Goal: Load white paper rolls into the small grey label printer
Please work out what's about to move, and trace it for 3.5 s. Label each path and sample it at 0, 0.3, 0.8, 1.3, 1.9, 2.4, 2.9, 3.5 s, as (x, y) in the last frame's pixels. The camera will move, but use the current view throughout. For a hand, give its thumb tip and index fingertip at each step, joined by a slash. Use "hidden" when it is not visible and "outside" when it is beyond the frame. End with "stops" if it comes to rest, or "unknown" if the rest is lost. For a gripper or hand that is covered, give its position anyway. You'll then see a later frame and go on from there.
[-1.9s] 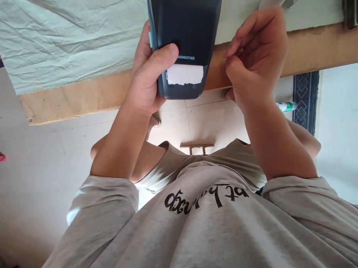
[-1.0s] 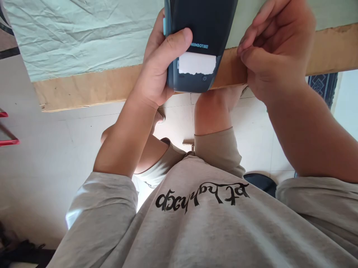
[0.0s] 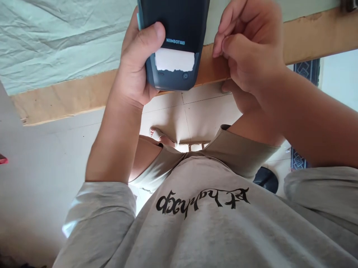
small grey label printer: (173, 41) (171, 40) (168, 2) (169, 17) (174, 3) outside (164, 2) outside
white paper roll with wide black core: hidden hidden hidden hidden (180, 38) (178, 44) outside (231, 11)
left hand: outside (156, 9)/(166, 11) outside outside/(162, 0) outside outside/(168, 7) outside/(152, 1) outside
right hand: (220, 52)/(222, 35) (214, 53)/(220, 34) (202, 38)/(210, 21) (180, 41)/outside unknown

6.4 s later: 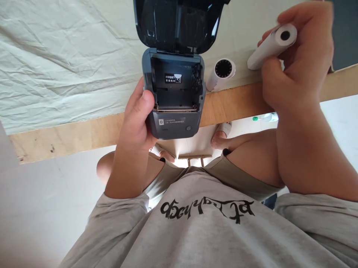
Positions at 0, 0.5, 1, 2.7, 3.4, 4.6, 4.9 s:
small grey label printer: (175, 82) (175, 83) (173, 85) (174, 94) (174, 99) stops
white paper roll with narrow core: (272, 47) (271, 42) (186, 84) hidden hidden hidden hidden
left hand: (127, 85)/(168, 74) (141, 88)/(168, 74) (147, 84)/(164, 84) (165, 124)/(153, 87) (168, 118)/(168, 77) (162, 116)/(168, 80) (172, 118)/(169, 80)
right hand: (270, 71)/(271, 25) (262, 66)/(271, 17) (190, 87)/(175, 77) unknown

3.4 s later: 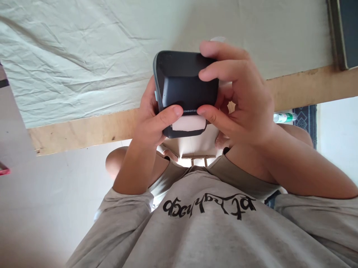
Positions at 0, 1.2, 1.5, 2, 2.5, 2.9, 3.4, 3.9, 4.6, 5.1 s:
small grey label printer: (186, 92) (185, 93) (186, 94) (185, 91) (190, 92) (193, 77) (189, 77) stops
white paper roll with narrow core: hidden hidden hidden hidden (191, 115) (194, 97) (212, 106) (307, 34) (287, 37) (287, 37)
left hand: (180, 111)/(181, 71) (174, 109)/(179, 75) (183, 111)/(182, 74) (138, 76)/(177, 81) (142, 80)/(174, 77) (163, 91)/(184, 78) (156, 91)/(177, 69) (155, 86)/(176, 67) (157, 85)/(174, 62) (156, 91)/(174, 63)
right hand: (200, 108)/(199, 81) (222, 97)/(207, 84) (200, 112)/(200, 77) (205, 107)/(200, 83) (211, 96)/(221, 94) (210, 79)/(207, 84) (214, 107)/(211, 69) (260, 55)/(292, 35) (230, 90)/(231, 57) (227, 85)/(224, 70)

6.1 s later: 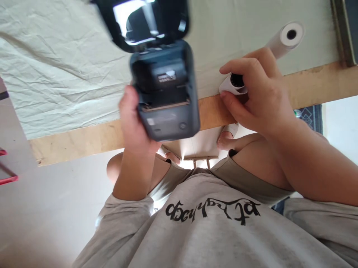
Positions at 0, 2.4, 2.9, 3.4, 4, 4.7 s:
small grey label printer: (164, 82) (181, 96) (182, 98) stops
left hand: (121, 79)/(151, 65) (180, 136)/(155, 66) (174, 118)/(168, 75) (172, 114)/(169, 74) (146, 85)/(169, 75) (151, 83)/(162, 105)
right hand: (227, 95)/(218, 73) (201, 108)/(198, 53) (191, 123)/(190, 60) (189, 122)/(186, 60) (193, 131)/(190, 57) (192, 134)/(188, 57)

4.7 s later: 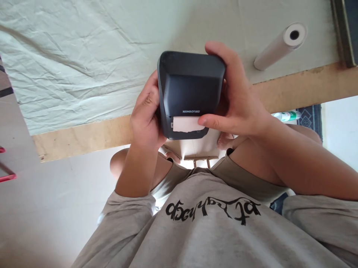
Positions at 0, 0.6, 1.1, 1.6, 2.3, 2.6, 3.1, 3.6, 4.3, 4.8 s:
small grey label printer: (190, 94) (195, 79) (200, 81) (189, 79) (192, 81) (193, 81) (194, 79) (191, 80) (186, 84) (191, 83)
white paper roll with wide black core: hidden (197, 93) (197, 107) (258, 62) (229, 64) stops
white paper roll with narrow core: (280, 47) (280, 47) (280, 47) (280, 47) (280, 47) (283, 45) (282, 49) (203, 92) (188, 89) (193, 100)
left hand: (159, 78)/(169, 100) (161, 96)/(182, 69) (166, 99)/(190, 80) (152, 72)/(180, 65) (157, 85)/(179, 65) (160, 83)/(180, 62) (162, 80)/(182, 62) (159, 79)/(182, 76) (151, 90)/(178, 68) (188, 113)/(177, 71)

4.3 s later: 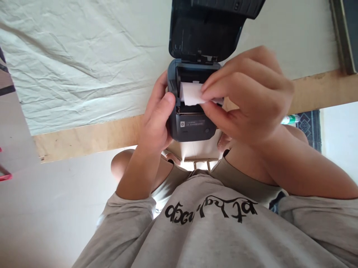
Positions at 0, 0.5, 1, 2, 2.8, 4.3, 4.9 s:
small grey label printer: (194, 88) (197, 87) (198, 98) (191, 101) (190, 101) (198, 83) (194, 84)
white paper roll with narrow core: (195, 93) (199, 104) hidden hidden hidden (200, 95) (226, 92)
left hand: (160, 93)/(185, 73) (194, 116)/(184, 75) (194, 124)/(184, 82) (187, 119)/(181, 76) (177, 110)/(177, 77) (167, 91)/(191, 75) (167, 88)/(187, 71)
right hand: (209, 93)/(211, 103) (206, 130)/(217, 118) unknown

